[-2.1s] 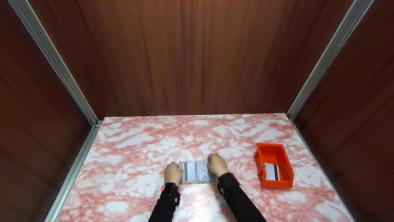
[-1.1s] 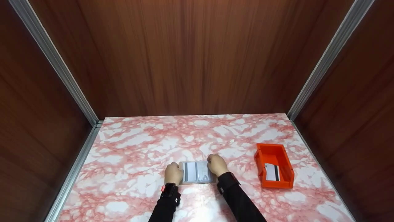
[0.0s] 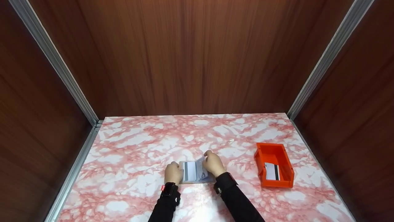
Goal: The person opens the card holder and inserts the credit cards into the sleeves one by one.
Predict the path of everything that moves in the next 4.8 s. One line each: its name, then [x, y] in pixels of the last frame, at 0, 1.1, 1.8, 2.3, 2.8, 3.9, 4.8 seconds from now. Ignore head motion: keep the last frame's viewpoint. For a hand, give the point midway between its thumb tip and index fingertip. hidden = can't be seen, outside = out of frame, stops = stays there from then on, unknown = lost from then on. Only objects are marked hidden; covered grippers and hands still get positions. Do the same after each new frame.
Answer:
right hand: [208, 156] [197, 159] [196, 159] [198, 159] [208, 155] [234, 153] [257, 152]

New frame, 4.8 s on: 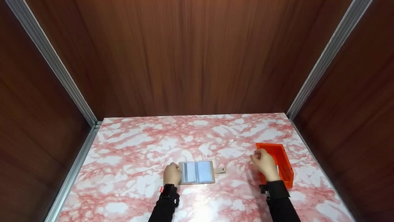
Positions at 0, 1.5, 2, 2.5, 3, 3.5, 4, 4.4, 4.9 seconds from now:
right hand: [256, 153] [275, 160] [276, 162] [274, 164] [273, 162] [271, 163] stops

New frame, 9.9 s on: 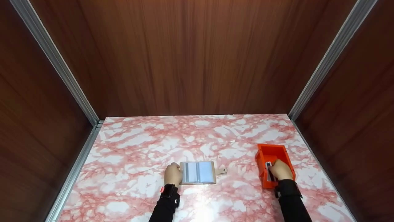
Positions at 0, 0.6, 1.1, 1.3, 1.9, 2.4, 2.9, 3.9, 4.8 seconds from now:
white card with black magnetic stripe: [271, 171] [270, 172] [270, 172] [270, 172] [271, 172] [270, 171] [271, 170] [275, 162] [268, 156]
right hand: [275, 166] [273, 167] [273, 168] [273, 168] [274, 167] [274, 167] [275, 166] [283, 157] [276, 149]

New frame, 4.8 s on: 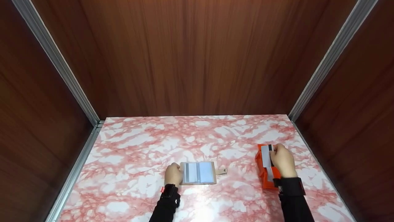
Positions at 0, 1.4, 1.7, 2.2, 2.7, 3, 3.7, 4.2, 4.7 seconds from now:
white card with black magnetic stripe: [268, 156] [227, 164] [222, 165] [214, 168] [206, 170] [203, 171] stops
right hand: [276, 149] [235, 157] [229, 158] [221, 161] [214, 164] [211, 165] stops

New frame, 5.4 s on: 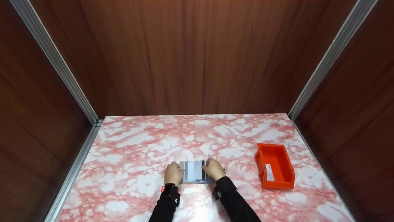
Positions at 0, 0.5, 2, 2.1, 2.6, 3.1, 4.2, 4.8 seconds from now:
white card with black magnetic stripe: [200, 170] [198, 171] [191, 171] stops
right hand: [208, 164] [206, 166] [201, 165] [201, 165] [200, 165] [211, 160] [247, 152] [266, 149]

